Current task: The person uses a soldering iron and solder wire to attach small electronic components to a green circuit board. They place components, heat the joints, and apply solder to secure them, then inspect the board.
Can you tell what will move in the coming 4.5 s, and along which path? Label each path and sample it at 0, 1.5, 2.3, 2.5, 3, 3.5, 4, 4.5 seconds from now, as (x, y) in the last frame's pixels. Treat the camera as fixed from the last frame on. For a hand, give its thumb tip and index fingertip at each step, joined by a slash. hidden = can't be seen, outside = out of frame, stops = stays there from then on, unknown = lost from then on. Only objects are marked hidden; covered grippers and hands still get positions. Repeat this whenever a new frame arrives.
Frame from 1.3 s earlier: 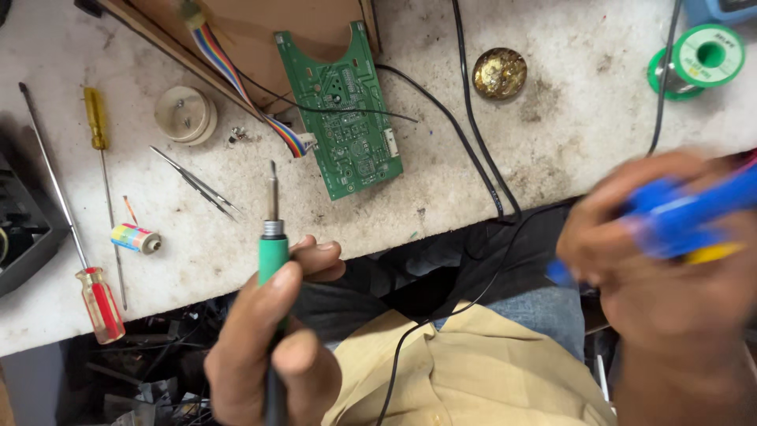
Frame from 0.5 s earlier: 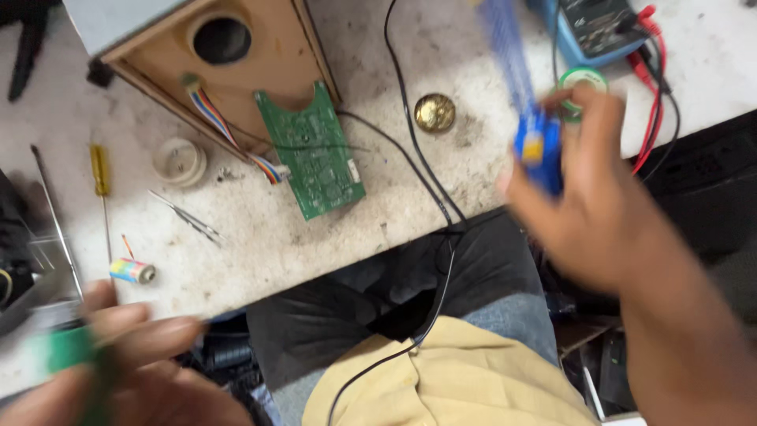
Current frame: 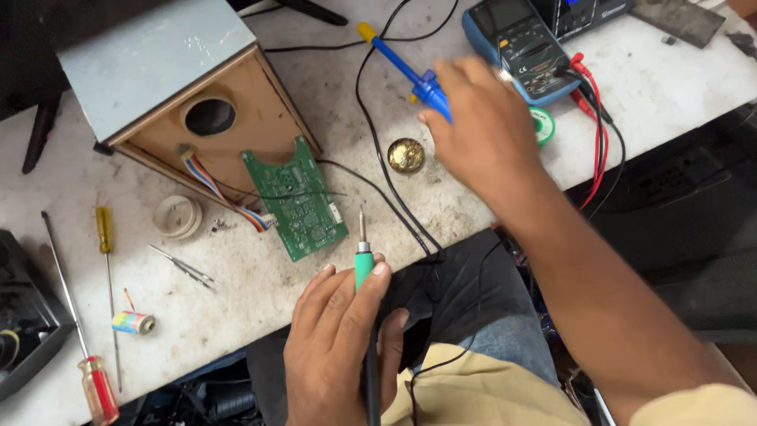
soldering iron with green and black handle: (364, 275) (308, 349) (312, 337) (280, 342) (213, 341) (247, 330) (230, 339) (118, 361)
blue desoldering pump: (433, 95) (445, 110) stops
green circuit board with curved notch: (298, 205) (416, 296) (436, 301) (410, 293) (344, 262) (373, 268) (379, 271) (247, 262)
left hand: (393, 313)/(381, 268) (422, 405)/(335, 352) (414, 401)/(335, 339) (396, 388)/(308, 340) (342, 355)/(238, 333) (374, 371)/(273, 323) (352, 377)/(247, 337) (270, 337)/(150, 342)
right hand: (426, 120)/(440, 79) (416, 347)/(403, 319) (453, 306)/(430, 288) (409, 299)/(399, 272) (346, 272)/(331, 248) (364, 326)/(356, 305) (373, 291)/(361, 268) (307, 245)/(300, 234)

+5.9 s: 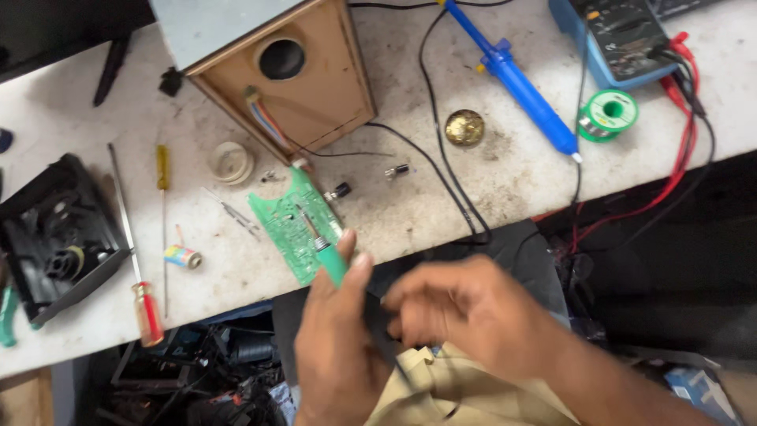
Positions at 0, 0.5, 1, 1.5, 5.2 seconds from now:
soldering iron with green and black handle: (337, 270) outside outside outside hidden
left hand: (376, 304)/(361, 258) (464, 306)/(468, 258) (404, 310)/(402, 278) (387, 312)/(385, 280) (334, 307)/(324, 296)
right hand: (403, 314)/(394, 298) outside outside outside outside

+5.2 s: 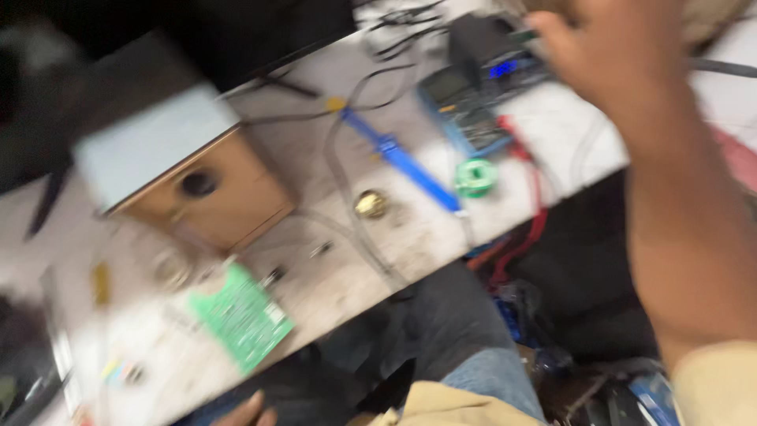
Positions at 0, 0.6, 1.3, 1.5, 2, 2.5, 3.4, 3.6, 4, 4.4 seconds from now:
small metal potentiometer with dark shaft: (264, 283) (264, 283) (264, 283) (265, 283) (330, 392) (281, 407) (287, 272) stops
small metal potentiometer with dark shaft: (317, 251) (317, 251) (317, 251) (317, 251) (317, 251) (317, 251) (342, 311) (377, 342) (313, 358) (313, 259)
round black knob: (276, 275) (276, 275) (276, 275) (276, 276) (344, 383) (439, 305) (321, 202) stops
small black cylindrical shaft sleeve: (326, 247) (326, 247) (326, 247) (326, 247) (326, 247) (326, 247) (347, 309) (383, 302) (456, 289) (418, 331)
left hand: (266, 387)/(254, 379) (144, 390)/(129, 378) (260, 354)/(193, 297) (253, 309)/(239, 297) (303, 414)/(288, 400) (256, 411)/(243, 408) (318, 326)/(304, 320) (341, 371)/(333, 348) (292, 365)/(281, 357) (296, 272)/(279, 259)
right hand: (538, 34)/(564, 11) (278, 369)/(280, 355) (284, 304)/(277, 289) (261, 306)/(246, 284) (317, 407)/(303, 374) (405, 311)/(403, 295) (337, 320)/(332, 307) (365, 354)/(356, 341) (437, 290)/(433, 277) (406, 340)/(401, 320)

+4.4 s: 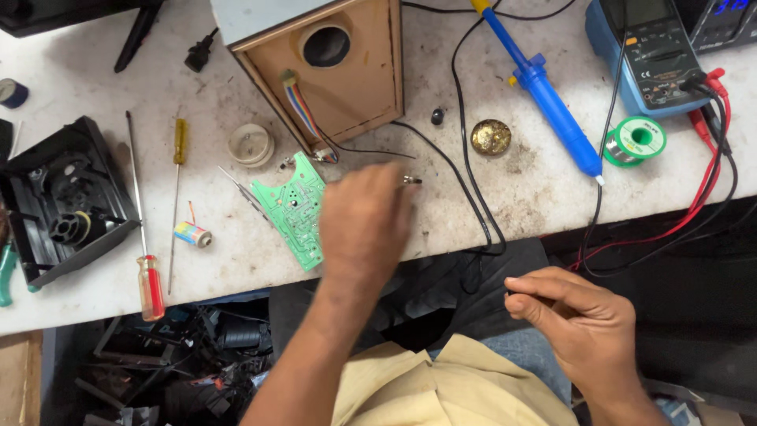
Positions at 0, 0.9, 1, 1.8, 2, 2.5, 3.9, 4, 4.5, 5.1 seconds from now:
green circuit board with curved notch: (296, 213) (296, 213) (296, 213) (296, 213) (296, 213) (296, 213) (294, 239) (325, 256) (363, 278) (374, 279)
small metal potentiometer: (287, 162) hidden hidden (345, 188) (357, 213) (375, 247) (403, 276) (390, 292) (373, 309) (372, 315)
small black cylindrical shaft sleeve: (509, 293) (482, 301) (483, 301) (477, 300) (468, 292) (428, 180) stops
left hand: (410, 189)/(398, 168) (332, 164)/(309, 156) (329, 162)/(314, 155) (348, 203)/(326, 191) (351, 222)/(322, 195) (365, 265)/(334, 258) (281, 294)/(271, 304) (301, 307)/(292, 327) (351, 347)/(336, 349) (366, 343)/(349, 332)
right hand: (511, 302)/(511, 280) (493, 313)/(486, 292) (493, 313)/(486, 292) (484, 310)/(478, 287) (473, 300)/(471, 279) (425, 209)/(420, 181) (408, 301)/(413, 287) (398, 318)/(401, 308) (380, 347)/(388, 335) (374, 351)/(384, 338)

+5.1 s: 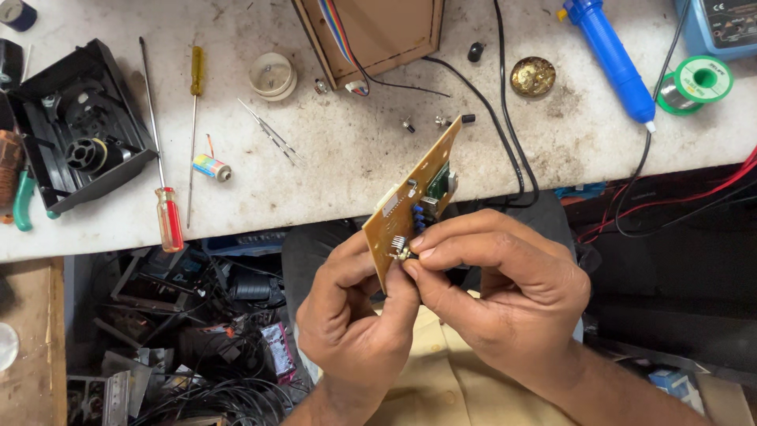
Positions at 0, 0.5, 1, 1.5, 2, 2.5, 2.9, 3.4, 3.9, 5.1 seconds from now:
green circuit board with curved notch: (412, 204) (414, 200) (417, 196) (407, 209) (401, 217) (403, 216) (396, 209) (341, 142) stops
metal tweezers: (269, 131) (269, 131) (269, 131) (269, 131) (269, 131) (269, 131) (269, 131) (269, 131) hidden (408, 372)
small metal potentiometer: (401, 248) (402, 243) (402, 255) (400, 275) (404, 278) (407, 281) (409, 272) (436, 249) (439, 261) (443, 310)
left hand: (403, 265)/(386, 252) (407, 254)/(389, 240) (411, 274)/(389, 261) (346, 284)/(383, 278) (364, 295)/(394, 256) (367, 298)/(400, 251) (376, 282)/(387, 234) (263, 157)/(278, 125) (278, 172)/(273, 149) (412, 323)/(427, 280)
right hand: (415, 269)/(430, 253) (414, 268)/(422, 245) (409, 275)/(421, 249) (410, 295)/(410, 275) (416, 301)/(412, 277) (417, 302)/(417, 281) (417, 289)/(423, 269) (445, 263)/(455, 250) (448, 276)/(459, 262) (460, 324)/(459, 302)

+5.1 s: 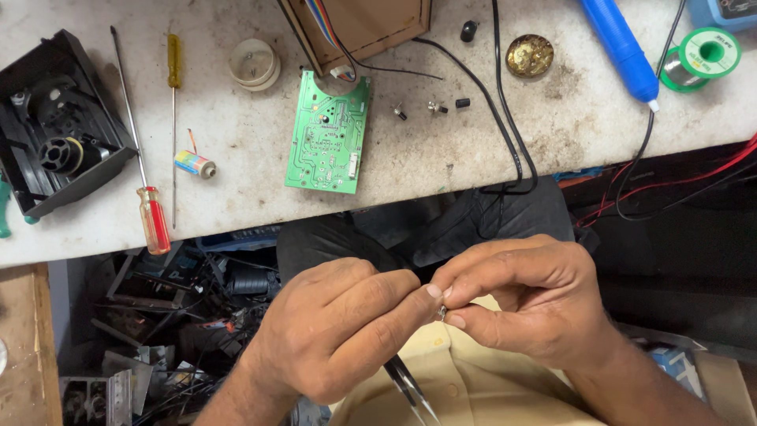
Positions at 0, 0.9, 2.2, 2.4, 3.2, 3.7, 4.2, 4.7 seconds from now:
metal tweezers: (406, 385) (418, 272) (265, 152) (244, 136) (263, 148) stops
small metal potentiometer: (441, 311) (432, 273) (435, 278) (434, 277) (437, 290) stops
left hand: (409, 329)/(423, 284) (399, 299)/(414, 275) (324, 231)/(303, 188) (241, 149)/(229, 123) (419, 281)/(422, 267) stops
right hand: (460, 324)/(458, 302) (442, 288)/(454, 269) (444, 288)/(455, 273) (443, 288)/(452, 270) (443, 296)/(451, 282) (444, 300)/(451, 283) (446, 306)/(455, 286) (446, 307)/(455, 287)

